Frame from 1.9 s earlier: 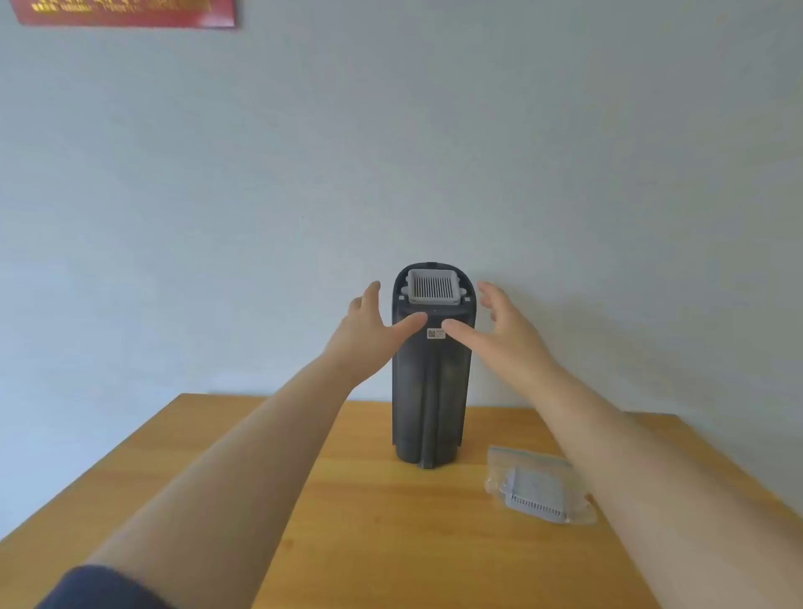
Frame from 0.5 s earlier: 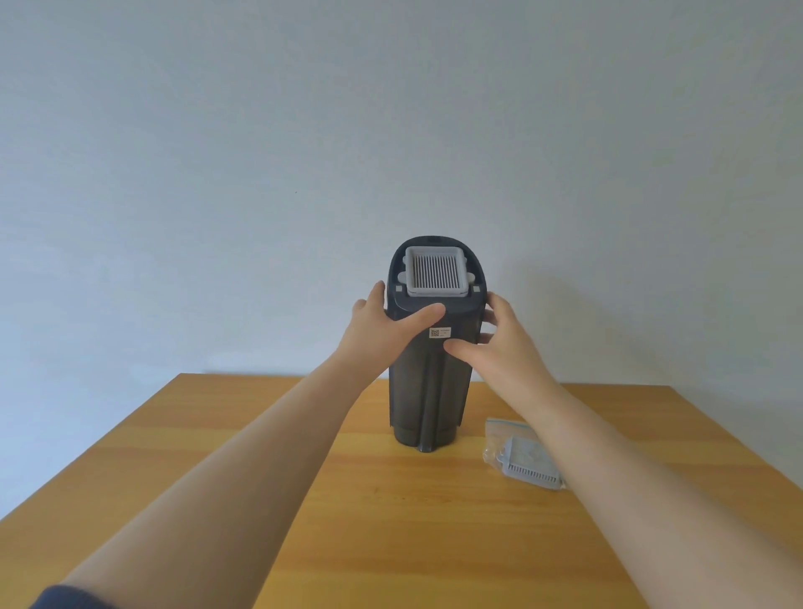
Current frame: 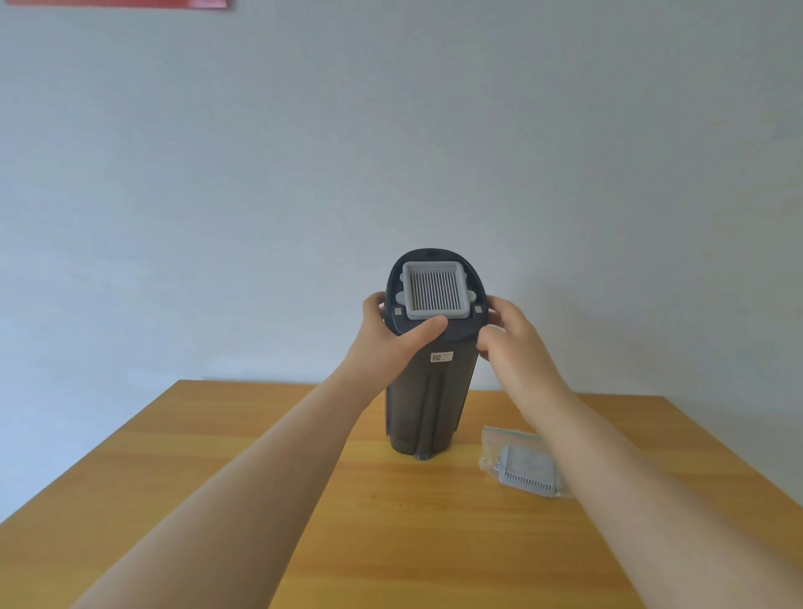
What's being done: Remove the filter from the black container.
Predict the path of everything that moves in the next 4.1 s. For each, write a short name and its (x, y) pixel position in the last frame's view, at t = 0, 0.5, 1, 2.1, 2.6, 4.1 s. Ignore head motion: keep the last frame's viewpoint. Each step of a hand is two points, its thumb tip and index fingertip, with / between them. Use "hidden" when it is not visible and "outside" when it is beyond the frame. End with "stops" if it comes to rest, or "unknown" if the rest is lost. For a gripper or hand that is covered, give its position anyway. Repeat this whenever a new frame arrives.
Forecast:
left hand: (440, 320)/(400, 294) (449, 370)/(414, 296) (456, 366)/(414, 297) (464, 361)/(422, 302) (465, 357)/(412, 297) (458, 365)/(411, 297)
right hand: (481, 336)/(474, 298) (475, 290)/(477, 274) (411, 297)/(459, 254) (409, 293)/(453, 275) (418, 293)/(458, 266) (465, 285)/(471, 280)

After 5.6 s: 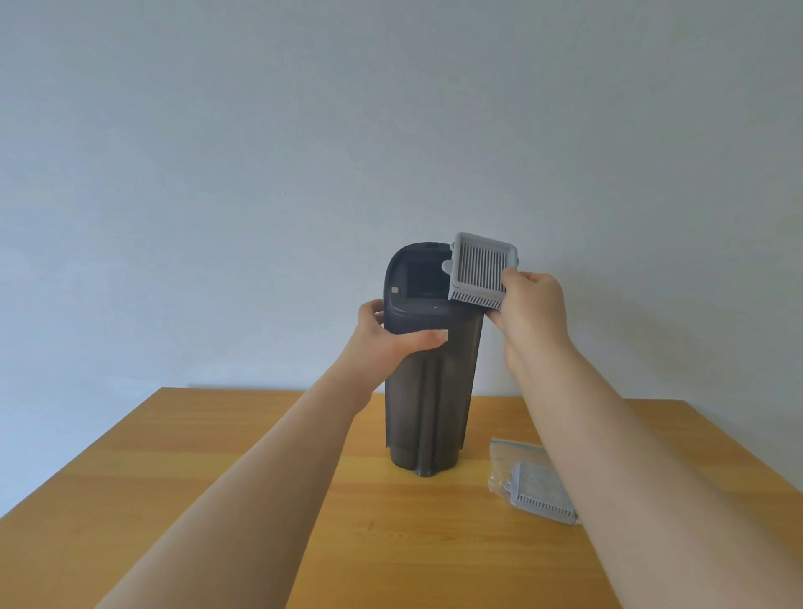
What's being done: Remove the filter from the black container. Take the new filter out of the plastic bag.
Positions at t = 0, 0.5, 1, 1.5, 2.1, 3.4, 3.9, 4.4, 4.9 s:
gray square filter with dark pleats: (482, 270) (476, 273) (523, 315) (573, 414) (651, 492) (642, 564) stops
gray square filter with white pleats: (545, 491) (545, 491) (545, 491) (545, 491) (545, 491) (515, 462) (500, 491) (509, 505) (512, 507)
clear plastic zip bag: (529, 478) (529, 478) (529, 478) (529, 478) (553, 484) (531, 462) (525, 488) (524, 498) (522, 498)
left hand: (443, 337)/(396, 300) (439, 323)/(397, 299) (421, 334)/(388, 322) (517, 403)/(513, 402) (522, 468)/(503, 431) (488, 457)/(502, 410) (472, 478)/(484, 443) (503, 431)/(499, 452) (495, 445)/(500, 461)
right hand: (508, 272)/(501, 276) (502, 277)/(498, 280) (538, 308)/(538, 306) (570, 381)/(573, 378) (670, 482)/(664, 479) (573, 427)/(569, 417) (547, 451)/(541, 462) (520, 462)/(515, 462) (520, 461)/(525, 462)

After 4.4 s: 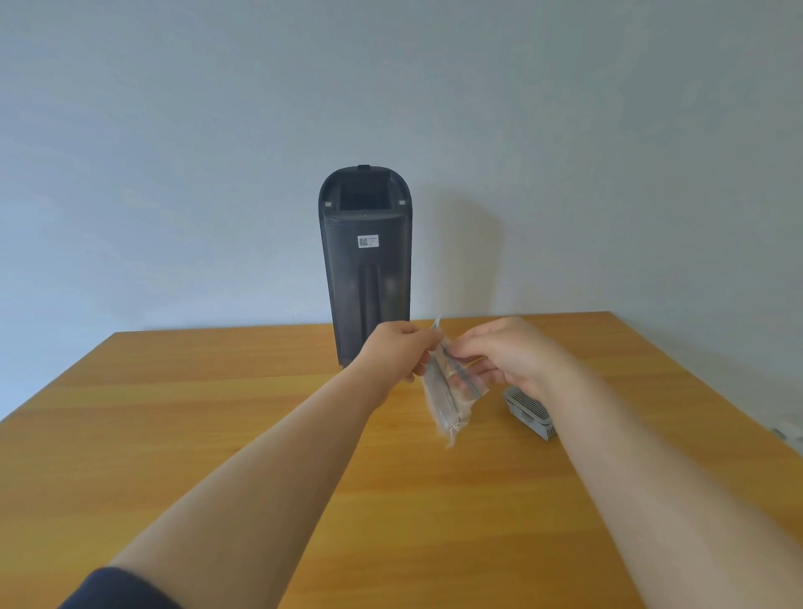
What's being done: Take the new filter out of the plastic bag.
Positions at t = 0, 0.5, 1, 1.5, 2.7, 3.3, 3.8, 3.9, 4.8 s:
gray square filter with white pleats: (442, 392) (445, 393) (446, 389) (456, 401) (482, 317) (488, 273) (460, 291) stops
clear plastic zip bag: (452, 382) (450, 382) (453, 381) (457, 390) (454, 360) (468, 381) (462, 381) stops
left hand: (436, 332)/(433, 350) (430, 344)/(433, 357) (418, 338)/(427, 348) (435, 331)/(440, 351) (389, 370)/(403, 362) (412, 371)/(416, 366) (426, 281)/(445, 311) (432, 285)/(444, 307) (442, 308)/(444, 307)
right hand: (448, 353)/(446, 356) (448, 352)/(453, 354) (499, 349)/(456, 334) (469, 381)/(482, 383) (505, 312)/(497, 315) (511, 283)/(505, 270) (478, 307)/(473, 299) (479, 307)/(473, 301) (485, 294)/(484, 275)

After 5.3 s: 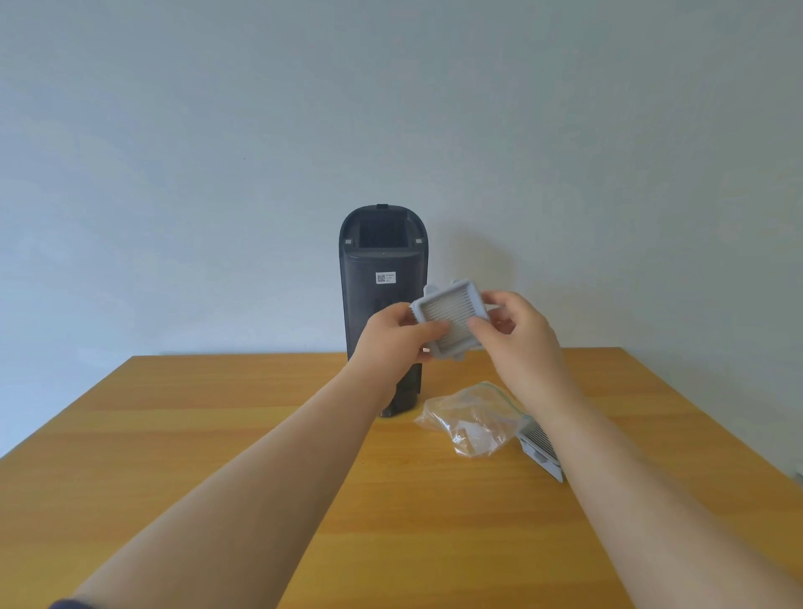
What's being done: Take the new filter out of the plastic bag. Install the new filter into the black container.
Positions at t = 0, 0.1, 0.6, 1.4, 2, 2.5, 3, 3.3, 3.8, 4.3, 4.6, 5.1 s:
gray square filter with white pleats: (450, 319) (444, 304) (448, 236) (436, 223) (439, 237) (406, 237) (390, 242) (387, 249) (395, 250) (390, 251) (388, 247) (382, 250)
left hand: (445, 325)/(437, 314) (440, 312)/(428, 303) (349, 244)/(346, 247) (376, 253)/(339, 234) (350, 221)/(346, 251) (337, 225)/(374, 239) (340, 217)/(382, 237) (338, 216)/(376, 235) (363, 223)/(379, 244) (363, 225)/(375, 244) (345, 220)/(376, 246) (336, 228)/(372, 250)
right hand: (473, 312)/(478, 288) (463, 307)/(466, 294) (468, 246)/(461, 245) (456, 229)/(450, 231) (464, 236)/(450, 239) (423, 203)/(438, 238) (407, 207)/(419, 205) (399, 233)/(417, 219) (400, 233)/(422, 223) (399, 235)/(420, 224) (380, 240)/(413, 222) (346, 264)/(407, 223)

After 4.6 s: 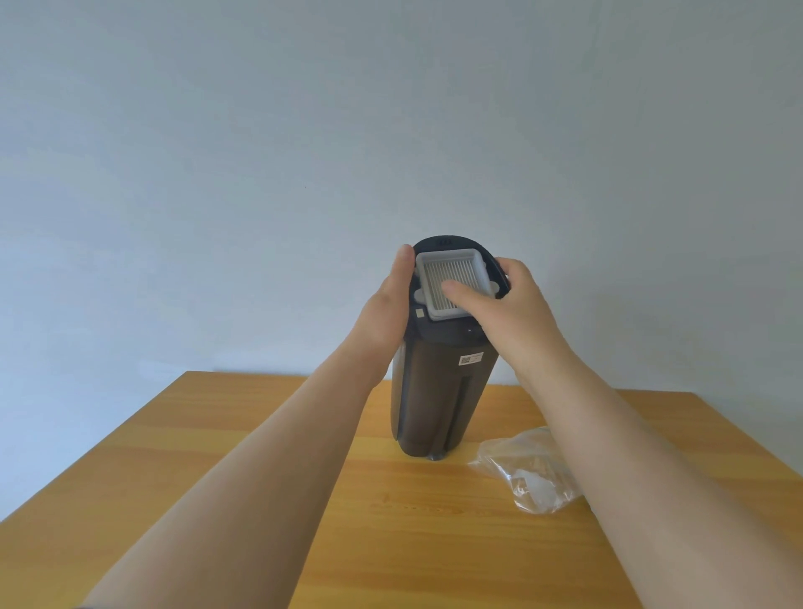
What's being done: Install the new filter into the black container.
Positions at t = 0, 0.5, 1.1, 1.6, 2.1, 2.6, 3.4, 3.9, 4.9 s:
black plastic container: (447, 348) (447, 344) (457, 341) (456, 343) (444, 343) (457, 348) (471, 350) stops
gray square filter with white pleats: (454, 283) (448, 285) (451, 294) (461, 289) (441, 285) (459, 277) (482, 277) (473, 278) (480, 280)
left hand: (412, 254)/(440, 280) (401, 262)/(435, 284) (431, 261)/(434, 275) (450, 259)/(448, 272) (432, 258)/(430, 271) (457, 293)/(447, 277) (435, 248)/(473, 273) (429, 253)/(449, 268) (443, 259)/(451, 276)
right hand: (448, 277)/(480, 257) (412, 301)/(473, 258) (482, 275)/(478, 259) (504, 272)/(491, 267) (457, 286)/(469, 267) (475, 281)/(492, 265) (473, 294)/(470, 291) (511, 277)/(506, 281) (511, 258)/(530, 249)

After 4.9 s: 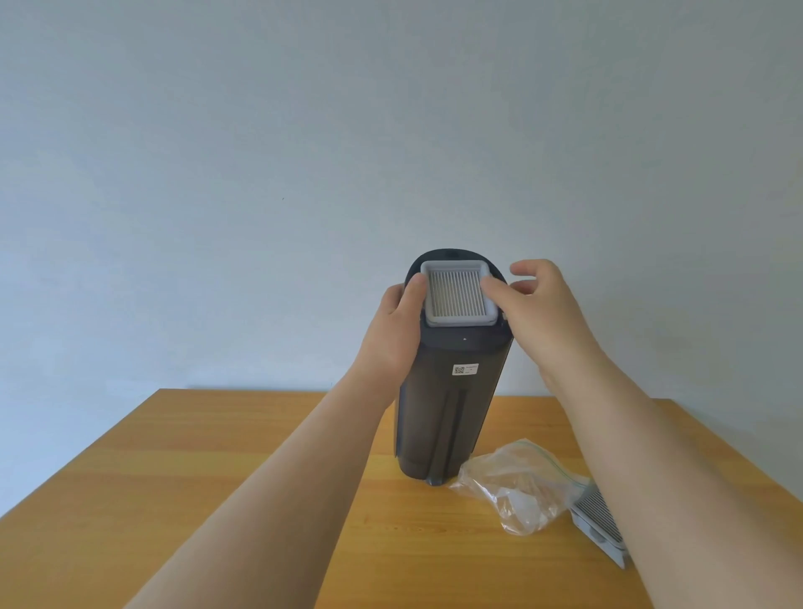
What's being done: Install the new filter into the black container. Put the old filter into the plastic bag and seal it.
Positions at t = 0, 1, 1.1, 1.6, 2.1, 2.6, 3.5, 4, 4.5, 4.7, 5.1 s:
black plastic container: (449, 365) (445, 363) (445, 363) (442, 363) (432, 364) stops
gray square filter with white pleats: (458, 293) (449, 289) (449, 289) (443, 287) (434, 278) stops
clear plastic zip bag: (519, 485) (519, 485) (519, 485) (519, 485) (519, 485) (519, 485) (540, 496) (529, 490) (544, 506) (543, 498) (548, 500)
left hand: (420, 273)/(429, 289) (438, 287)/(427, 290) (442, 299)/(426, 291) (425, 280)/(406, 296) (410, 281)/(402, 294) (405, 281)/(398, 299) (475, 462)/(492, 455) (501, 436)/(491, 454) (496, 447)/(498, 456) (503, 440)/(502, 458) (499, 446)/(510, 460)
right hand: (488, 272)/(506, 262) (457, 298)/(457, 288) (457, 301)/(459, 288) (455, 299)/(455, 296) (439, 296)/(444, 302) (449, 294)/(448, 308) (546, 458)/(557, 436) (537, 466)/(547, 467) (546, 445)/(546, 451) (610, 469)/(623, 457) (590, 532)/(626, 480)

